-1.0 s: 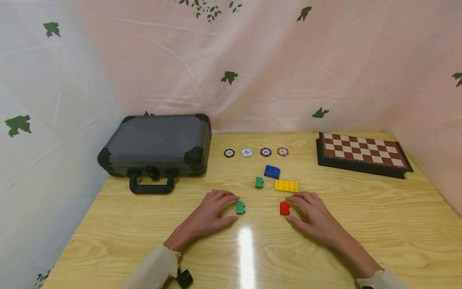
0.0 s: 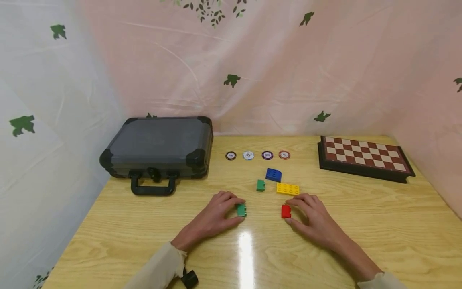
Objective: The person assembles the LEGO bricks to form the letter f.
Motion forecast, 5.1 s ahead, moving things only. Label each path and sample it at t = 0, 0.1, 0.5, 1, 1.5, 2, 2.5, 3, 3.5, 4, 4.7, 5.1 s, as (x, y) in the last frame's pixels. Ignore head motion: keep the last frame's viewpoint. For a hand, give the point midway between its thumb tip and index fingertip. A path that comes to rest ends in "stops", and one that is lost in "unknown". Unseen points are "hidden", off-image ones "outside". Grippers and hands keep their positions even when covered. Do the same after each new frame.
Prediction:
small green LEGO brick: (242, 210) (241, 211) (241, 210) (244, 211) (248, 211) (250, 211) (254, 210) stops
small red LEGO brick: (286, 211) (286, 211) (286, 212) (284, 212) (282, 211) (275, 211) (270, 210) (265, 209) (262, 208) (260, 208) stops
left hand: (245, 210) (245, 210) (245, 208) (246, 211) (249, 210) (251, 210) (255, 210) stops
right hand: (287, 211) (286, 211) (287, 211) (284, 212) (282, 212) (277, 212) (270, 211) (265, 210) (263, 209) (260, 210) (258, 209) (257, 209)

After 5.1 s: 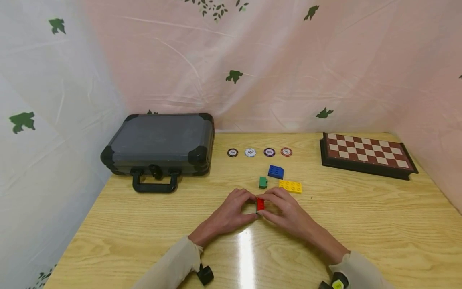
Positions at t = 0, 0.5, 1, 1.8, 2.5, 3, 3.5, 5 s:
right hand: (259, 206) (258, 205) (258, 206) (258, 206) (258, 206) (258, 206) (257, 206) (280, 192)

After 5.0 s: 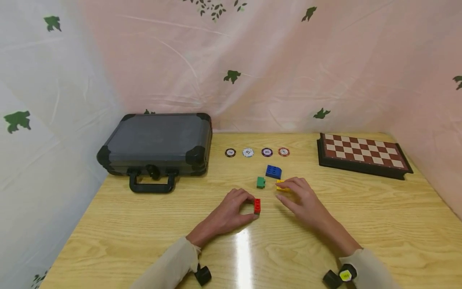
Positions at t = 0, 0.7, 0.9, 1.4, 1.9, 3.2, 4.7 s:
long yellow LEGO brick: (284, 186) (284, 186) (284, 186) (287, 185) (287, 186) (283, 189) (270, 195)
right hand: (278, 192) (293, 185) (293, 186) (291, 187) (291, 188) (287, 190) (276, 198)

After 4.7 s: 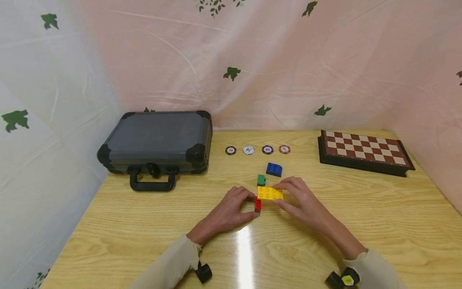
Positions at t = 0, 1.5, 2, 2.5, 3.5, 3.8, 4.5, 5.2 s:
long yellow LEGO brick: (270, 193) (262, 201) stops
right hand: (276, 196) (266, 203) (266, 203) (265, 203) (264, 204) (264, 204) (269, 196) (270, 186)

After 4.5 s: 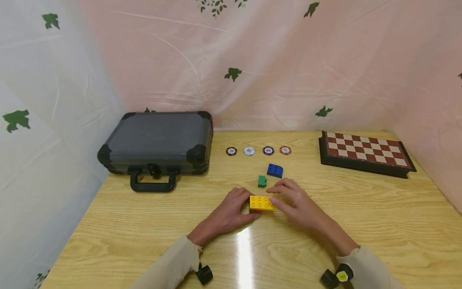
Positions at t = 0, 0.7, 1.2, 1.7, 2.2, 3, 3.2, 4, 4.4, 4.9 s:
right hand: (270, 197) (271, 187) (268, 184) (266, 183) (265, 182) (266, 183) (267, 184) (271, 184) stops

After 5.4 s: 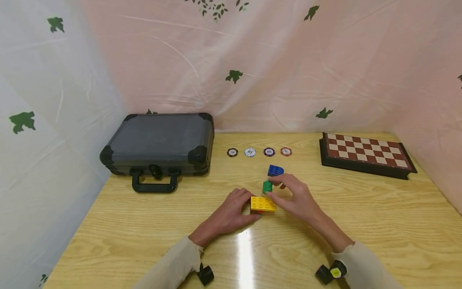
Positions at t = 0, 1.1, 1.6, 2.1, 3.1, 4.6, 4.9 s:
small green LEGO brick: (267, 187) (264, 196) (263, 198) stops
right hand: (269, 188) (264, 197) (262, 199) (261, 199) (260, 200) (266, 195) (273, 187)

